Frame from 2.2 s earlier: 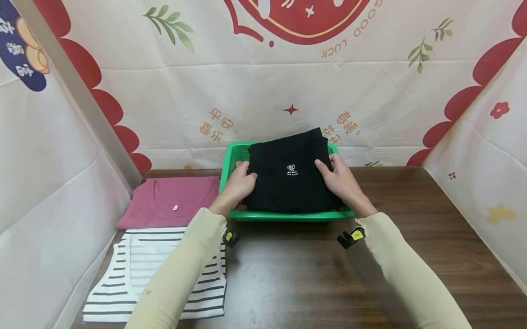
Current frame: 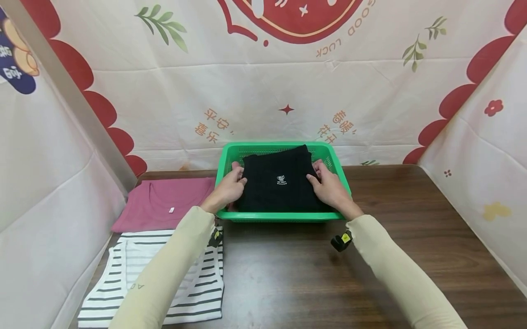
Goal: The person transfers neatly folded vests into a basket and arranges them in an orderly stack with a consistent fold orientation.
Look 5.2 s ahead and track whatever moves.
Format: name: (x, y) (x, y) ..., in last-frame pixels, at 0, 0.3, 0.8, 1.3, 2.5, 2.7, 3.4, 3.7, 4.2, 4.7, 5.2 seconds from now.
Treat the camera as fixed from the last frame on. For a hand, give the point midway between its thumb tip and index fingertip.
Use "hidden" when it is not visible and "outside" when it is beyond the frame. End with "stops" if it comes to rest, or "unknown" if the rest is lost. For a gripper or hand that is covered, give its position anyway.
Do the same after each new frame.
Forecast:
left hand: (255, 173) (255, 173) (255, 174) (255, 176) (258, 188) (259, 193) (256, 194) (254, 194) (243, 199) (221, 209) (190, 226)
right hand: (318, 171) (317, 172) (318, 175) (317, 177) (315, 182) (315, 182) (316, 182) (316, 181) (316, 176) (297, 193) (278, 220)

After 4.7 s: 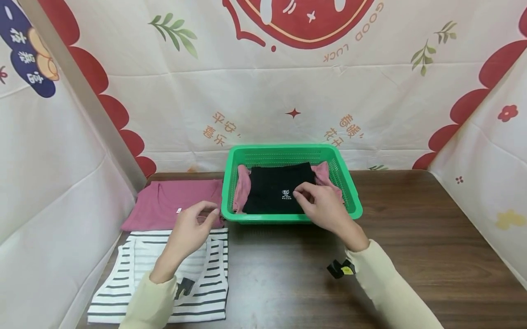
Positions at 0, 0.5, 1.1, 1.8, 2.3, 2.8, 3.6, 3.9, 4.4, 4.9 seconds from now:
left hand: (227, 211) (197, 226) (147, 233) (126, 239) (121, 248) unknown
right hand: (302, 196) (284, 223) (261, 245) (246, 258) (234, 259) (230, 260) (221, 262) (219, 263) (221, 261) (218, 265)

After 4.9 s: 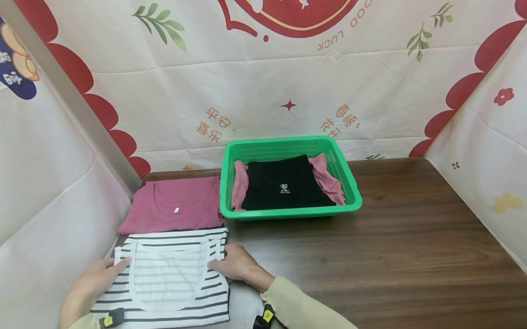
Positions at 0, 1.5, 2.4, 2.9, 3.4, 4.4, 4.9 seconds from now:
white vest with black stripes: (166, 275) (164, 275) (160, 271) (165, 265) (182, 251) (211, 231) (227, 214)
left hand: (132, 260) (127, 256) (117, 257) (122, 251) (136, 234) (166, 214) (183, 196)
right hand: (220, 263) (218, 256) (215, 249) (224, 241) (240, 225) (269, 208) (285, 193)

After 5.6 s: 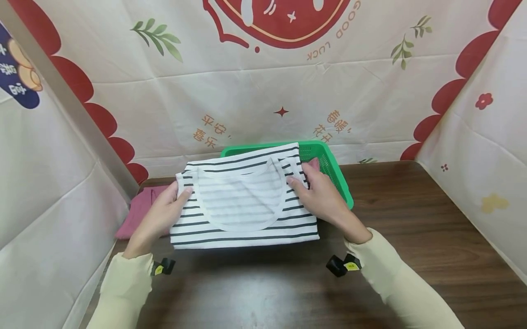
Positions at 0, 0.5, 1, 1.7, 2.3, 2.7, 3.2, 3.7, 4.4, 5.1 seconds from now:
white vest with black stripes: (242, 196) (254, 189) (263, 182) (268, 178) (276, 173) (277, 173) (278, 177) (280, 178) (278, 180) (277, 182)
left hand: (200, 184) (214, 177) (224, 170) (230, 165) (239, 162) (243, 163) (243, 165) (245, 167) stops
right hand: (296, 175) (305, 164) (311, 158) (314, 152) (321, 143) (323, 145) (324, 154) (324, 157) stops

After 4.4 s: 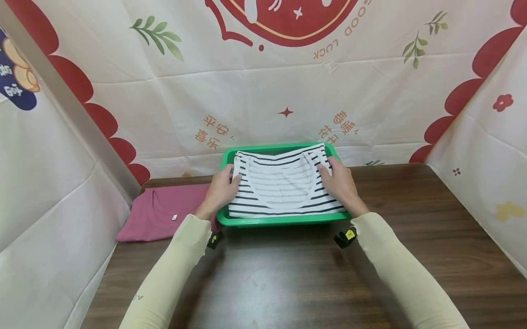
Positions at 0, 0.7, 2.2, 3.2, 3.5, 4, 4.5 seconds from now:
left hand: (249, 171) (249, 171) (248, 173) (250, 200) (252, 202) stops

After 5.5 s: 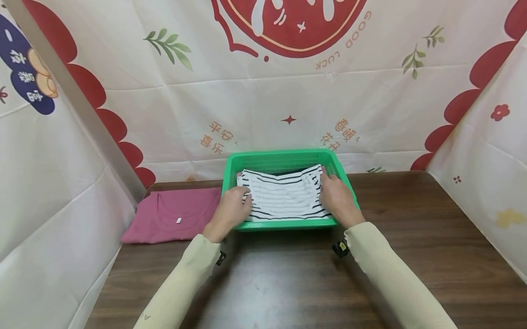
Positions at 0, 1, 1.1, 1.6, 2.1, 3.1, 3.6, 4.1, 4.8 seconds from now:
left hand: (259, 194) (224, 202) (220, 203) (194, 211) (172, 217) (156, 220) (151, 220) (147, 217) (147, 215)
right hand: (331, 175) (327, 184) (325, 185) (296, 192) (263, 207) (224, 239) (222, 232) (222, 219) (222, 215)

